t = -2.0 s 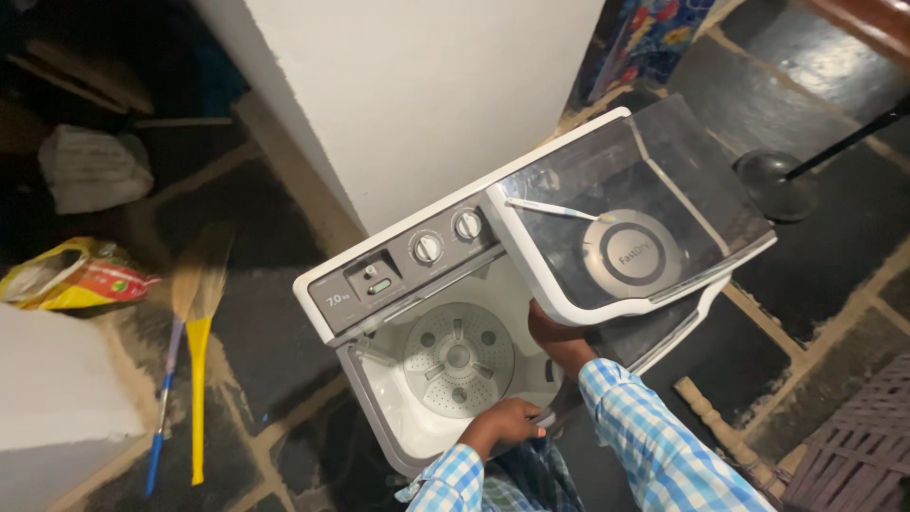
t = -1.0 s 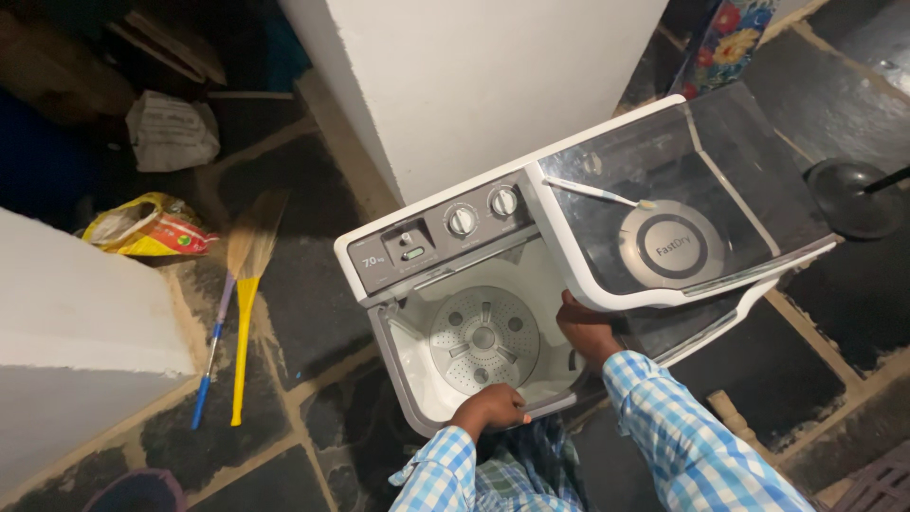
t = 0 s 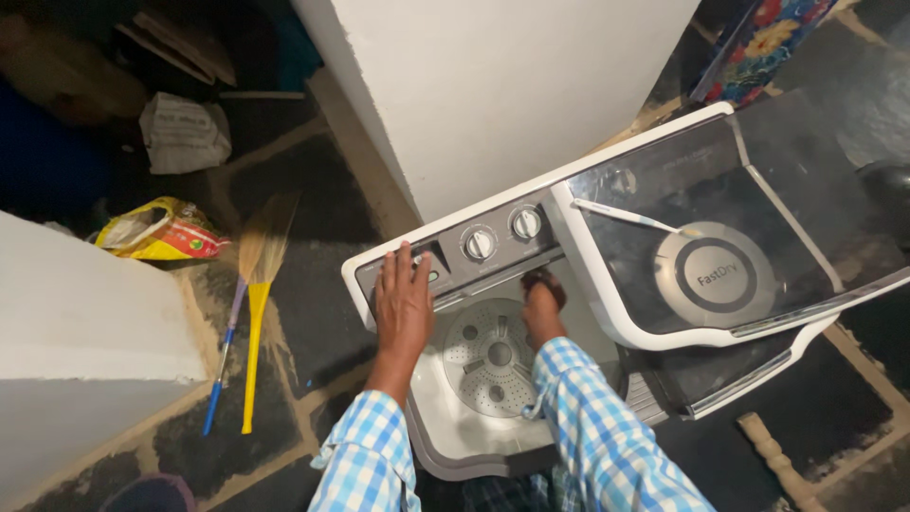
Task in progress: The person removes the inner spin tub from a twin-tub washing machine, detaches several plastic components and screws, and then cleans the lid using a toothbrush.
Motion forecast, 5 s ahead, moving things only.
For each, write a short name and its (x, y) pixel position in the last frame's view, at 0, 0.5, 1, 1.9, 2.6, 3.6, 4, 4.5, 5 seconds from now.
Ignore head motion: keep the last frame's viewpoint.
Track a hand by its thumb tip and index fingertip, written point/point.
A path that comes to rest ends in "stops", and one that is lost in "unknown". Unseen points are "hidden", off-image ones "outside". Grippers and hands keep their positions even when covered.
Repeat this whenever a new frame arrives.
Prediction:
small crumpled grey rag: (537, 276) (479, 302) (413, 337) (413, 346) (415, 339) (404, 343) (431, 341) (401, 343) (397, 343)
left hand: (434, 291)/(428, 255) (412, 309)/(382, 248) (408, 311)/(382, 251) (405, 322)/(383, 273) (400, 353)/(401, 346) (400, 359)/(399, 353) (394, 358)/(398, 354) (392, 357)/(384, 345) (391, 357)/(382, 343)
right hand: (535, 274)/(535, 273) (484, 299)/(484, 295) (415, 336)/(409, 337) (417, 339)/(409, 329) (414, 339)/(406, 339) (407, 354)/(399, 339) (425, 359)/(420, 351) (403, 345)/(407, 338) (399, 348)/(400, 340)

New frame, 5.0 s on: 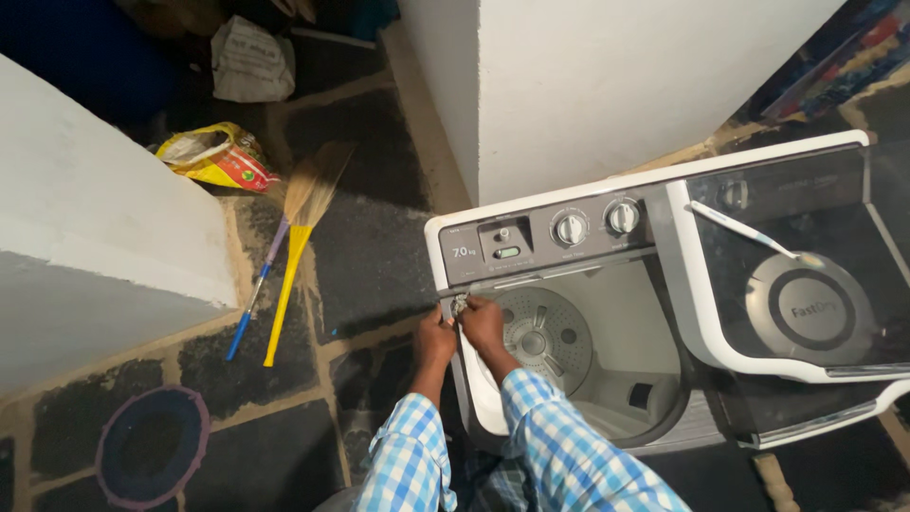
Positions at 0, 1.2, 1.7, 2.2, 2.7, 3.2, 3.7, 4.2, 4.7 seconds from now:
small crumpled grey rag: (461, 303) (453, 317) (485, 417) (694, 380) (688, 388) (705, 409) (649, 420) (671, 412) (687, 388)
left hand: (451, 316)/(443, 301) (452, 322)/(445, 298) (483, 335)/(443, 307) (542, 405)/(538, 400) (570, 436)/(560, 428) (567, 441)/(561, 423) (566, 440)/(562, 424) (563, 432)/(567, 416) (667, 257)/(641, 255)
right hand: (463, 308)/(463, 301) (464, 324)/(461, 317) (491, 435)/(490, 424) (673, 406)/(673, 402) (683, 419)/(680, 413) (707, 423)/(705, 416) (648, 441)/(645, 431) (678, 434)/(671, 416) (689, 420)/(684, 407)

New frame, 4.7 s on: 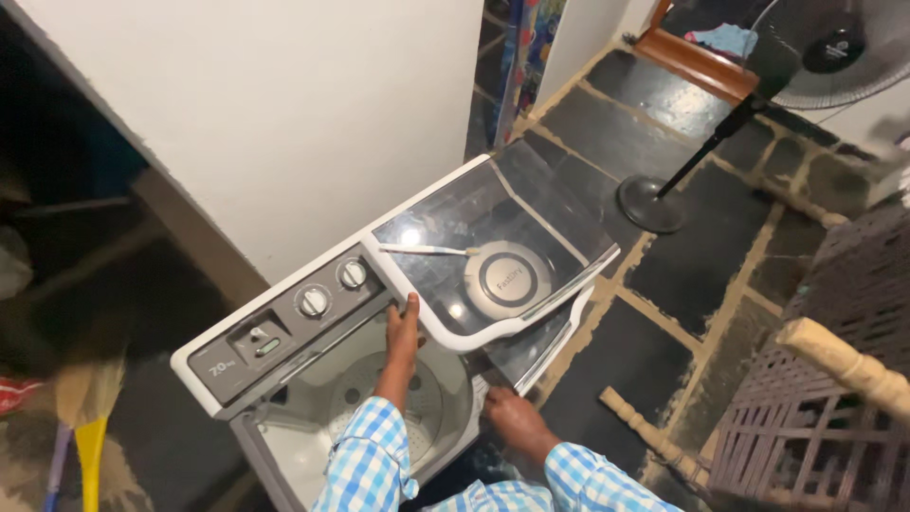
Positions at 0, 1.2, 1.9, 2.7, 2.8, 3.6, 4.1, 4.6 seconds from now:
transparent washer lid with white rim: (495, 245) (483, 248) (485, 266) (481, 258) (473, 267) (449, 262) (452, 264) (453, 268)
white and blue toothbrush: (428, 249) (428, 249) (413, 279) (321, 276) (316, 264) (321, 299) (333, 309) (335, 311)
small crumpled grey rag: (483, 391) (587, 215) (589, 231) (598, 193) (602, 199) (557, 214) (547, 208) (534, 181)
left hand: (412, 300)/(406, 304) (405, 277)/(378, 280) (394, 262)/(367, 291) (317, 257)/(344, 246) (327, 255)/(334, 228) (333, 307)/(311, 272) (342, 315)/(324, 301) (340, 314)/(347, 316)
right hand: (494, 417)/(488, 407) (591, 218)/(589, 227) (589, 225)/(585, 241) (604, 193)/(586, 186) (619, 194)/(598, 185) (558, 214)/(539, 220) (550, 211)/(534, 214) (542, 187)/(545, 187)

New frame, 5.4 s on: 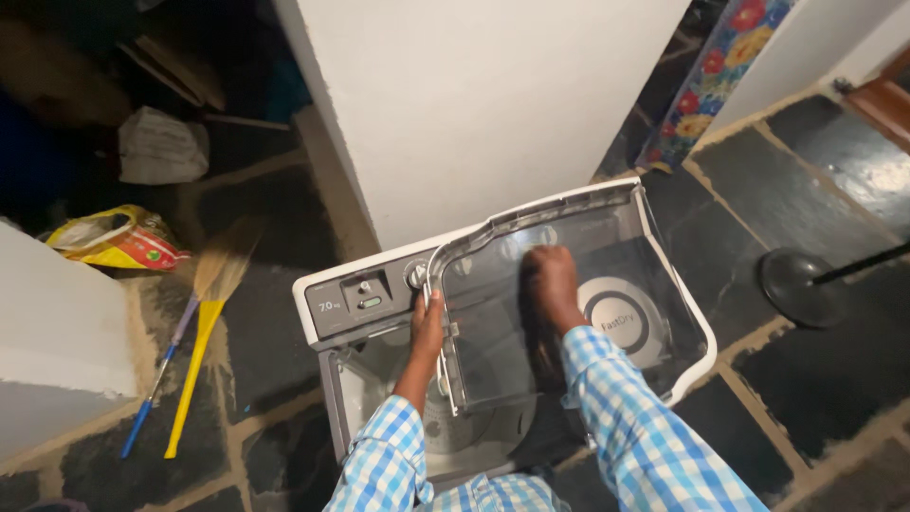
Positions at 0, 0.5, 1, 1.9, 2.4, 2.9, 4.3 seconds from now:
small crumpled grey rag: (535, 256) (460, 262) (450, 278) hidden hidden hidden (607, 234)
left hand: (435, 296)/(438, 291) (423, 298)/(424, 292) (422, 296)/(418, 294) (423, 299)/(419, 295) (432, 293)/(438, 304) (432, 293)/(438, 303) (443, 298)/(436, 296)
right hand: (538, 268)/(529, 254) (468, 279)/(455, 268) (466, 297)/(449, 286) (468, 354)/(464, 354) (481, 405)/(477, 394) (553, 382)/(555, 381) (615, 248)/(620, 248)

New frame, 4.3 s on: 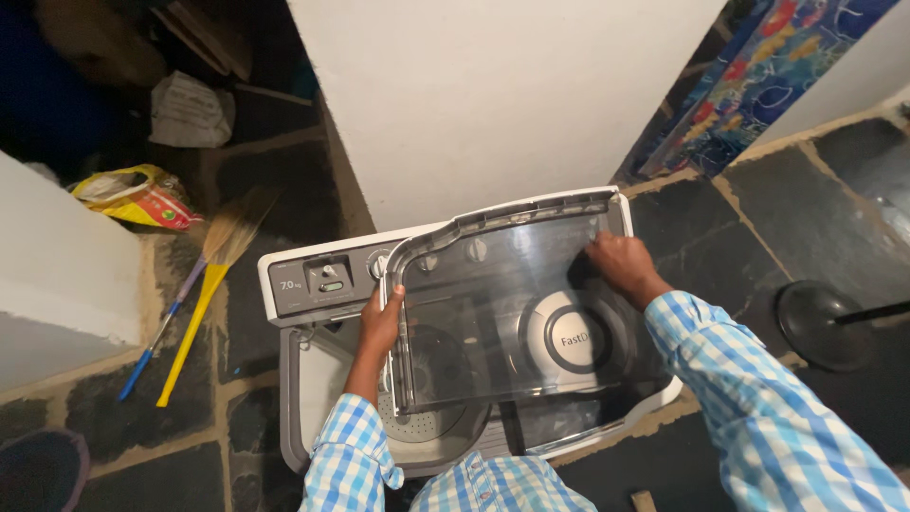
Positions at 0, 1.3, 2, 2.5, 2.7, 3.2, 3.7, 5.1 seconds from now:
small crumpled grey rag: (589, 245) (592, 209) (594, 213) (560, 220) (536, 222) (527, 229) (498, 236) (410, 262)
left hand: (400, 288)/(399, 285) (398, 293)/(398, 291) (398, 294)/(398, 293) (397, 295)/(399, 296) (398, 294)/(400, 293) (399, 295)/(402, 297) (399, 296)/(400, 296) (377, 292)/(389, 292)
right hand: (595, 260)/(600, 261) (592, 208)/(596, 202) (589, 212)/(590, 208) (564, 221)/(563, 218) (538, 225)/(543, 222) (529, 228)/(535, 225) (505, 230)/(512, 228) (413, 266)/(413, 262)

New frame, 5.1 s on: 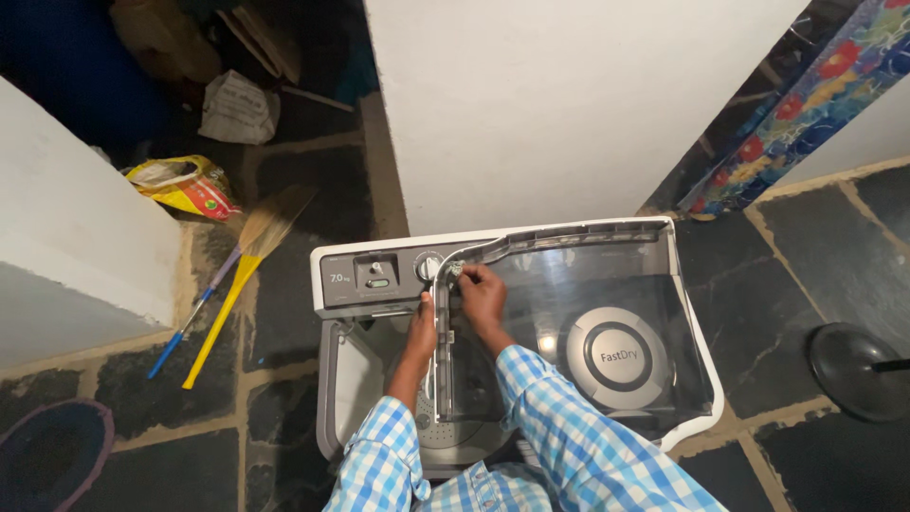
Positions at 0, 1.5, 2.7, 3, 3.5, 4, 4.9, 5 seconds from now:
transparent washer lid with white rim: (557, 321) (558, 317) (561, 334) (566, 327) (592, 306) (587, 301) (577, 281) (571, 281)
small crumpled grey rag: (459, 270) (447, 375) (448, 384) (443, 409) (456, 391) (466, 379) (527, 354) (569, 357)
left hand: (425, 296)/(433, 298) (433, 293)/(446, 297) (450, 307)/(453, 319) (451, 308)/(454, 316) (461, 296)/(461, 286) (462, 303)/(461, 294) (457, 290)/(453, 280) (455, 290)/(452, 281)
right hand: (462, 275)/(462, 271) (452, 366)/(450, 365) (454, 379)/(451, 377) (454, 409)/(443, 405) (467, 392)/(464, 384) (469, 386)/(468, 376) (544, 383)/(523, 361) (583, 375)/(568, 350)

